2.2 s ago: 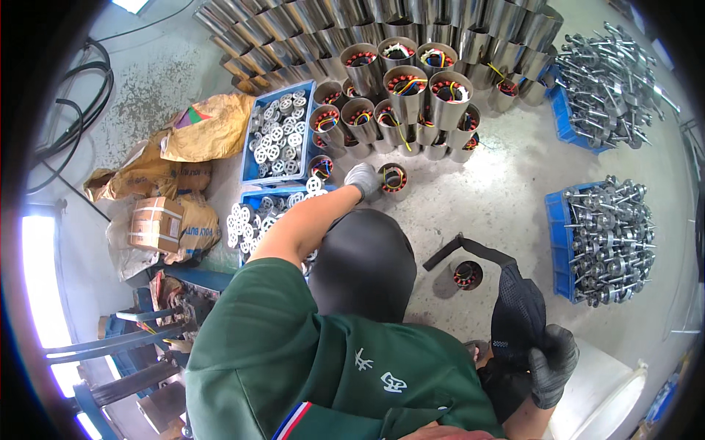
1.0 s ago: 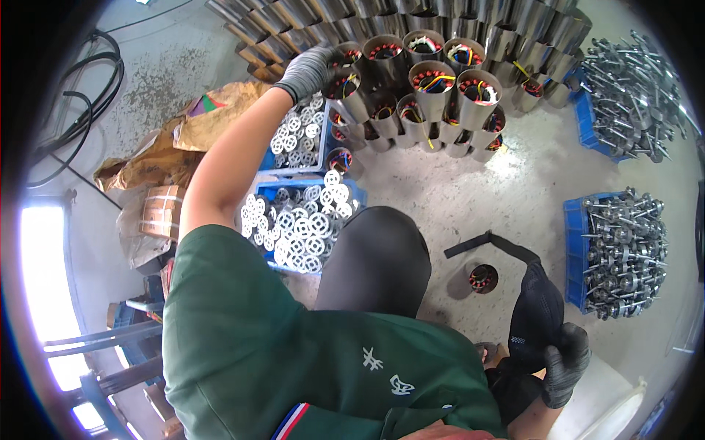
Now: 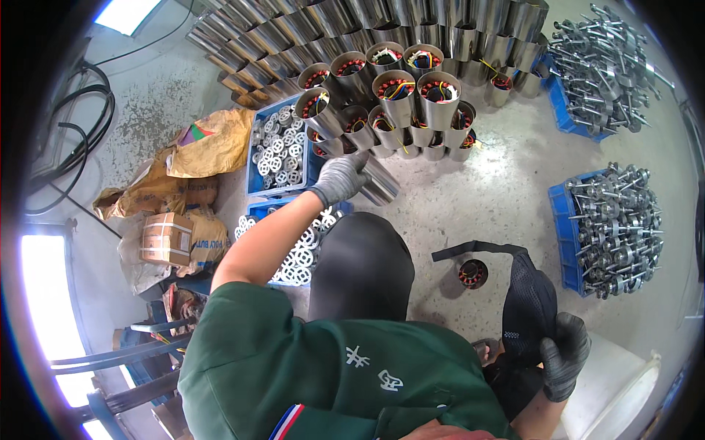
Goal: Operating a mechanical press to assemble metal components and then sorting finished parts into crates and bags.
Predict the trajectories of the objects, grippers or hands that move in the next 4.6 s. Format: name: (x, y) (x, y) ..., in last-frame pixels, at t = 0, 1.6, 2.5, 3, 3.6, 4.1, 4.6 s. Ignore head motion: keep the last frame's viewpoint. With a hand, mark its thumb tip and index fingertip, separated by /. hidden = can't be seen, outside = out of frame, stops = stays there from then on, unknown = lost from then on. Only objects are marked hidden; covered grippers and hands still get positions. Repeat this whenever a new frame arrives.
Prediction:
steel cylindrical motor stator: (376, 180) (360, 101) stops
steel cylindrical motor stator: (471, 274) (481, 275) (482, 217) (490, 118) stops
steel cylindrical motor stator: (499, 89) (499, 89) (499, 89) (499, 89) (501, 88) (511, 162) (483, 136)
black mesh waist bag with strap: (529, 306) (601, 331) (593, 340) (594, 343) (583, 361) (591, 342) (617, 391)
left hand: (363, 178)/(360, 165) (466, 275)/(484, 274) (487, 212)/(491, 206) (489, 127)/(486, 122) (507, 100)/(504, 94) (505, 174)/(505, 172) (479, 145)/(489, 137)
right hand: (540, 345)/(560, 320) (613, 361)/(632, 342) (602, 376)/(620, 364) (604, 378)/(612, 372) (589, 399)/(604, 392) (602, 386)/(613, 375) (613, 437)/(639, 422)

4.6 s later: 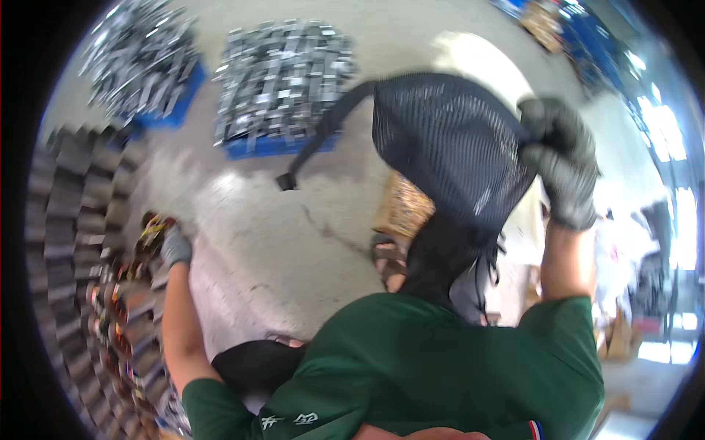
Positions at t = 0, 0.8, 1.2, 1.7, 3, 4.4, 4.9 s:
black mesh waist bag with strap: (452, 148) (552, 242) hidden hidden hidden hidden hidden
left hand: (178, 233)/(173, 219) (179, 241)/(169, 224) (189, 310)/(183, 304) (148, 392)/(144, 383) unknown
right hand: (527, 157)/(524, 106) (566, 235)/(565, 232) (491, 126)/(487, 118) (324, 253)/(312, 248) (320, 303)/(303, 295) (324, 288)/(315, 282) (328, 283)/(316, 279)

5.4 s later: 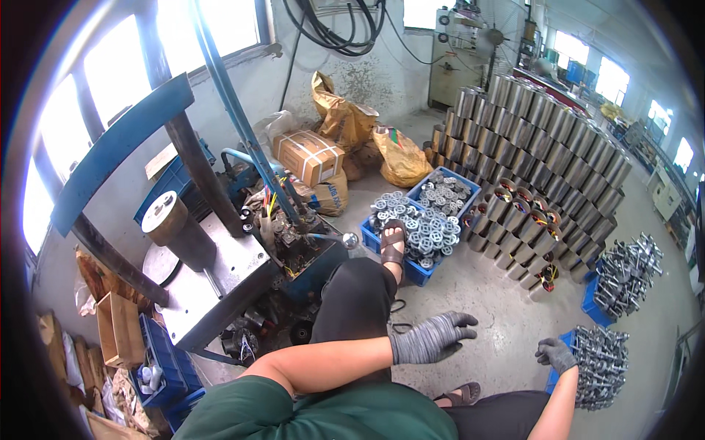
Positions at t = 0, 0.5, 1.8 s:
left hand: (457, 346)/(474, 335) (464, 350)/(478, 336) (304, 269)/(308, 259)
right hand: (542, 348)/(540, 346) (532, 341)/(530, 340) (528, 309)/(538, 315)

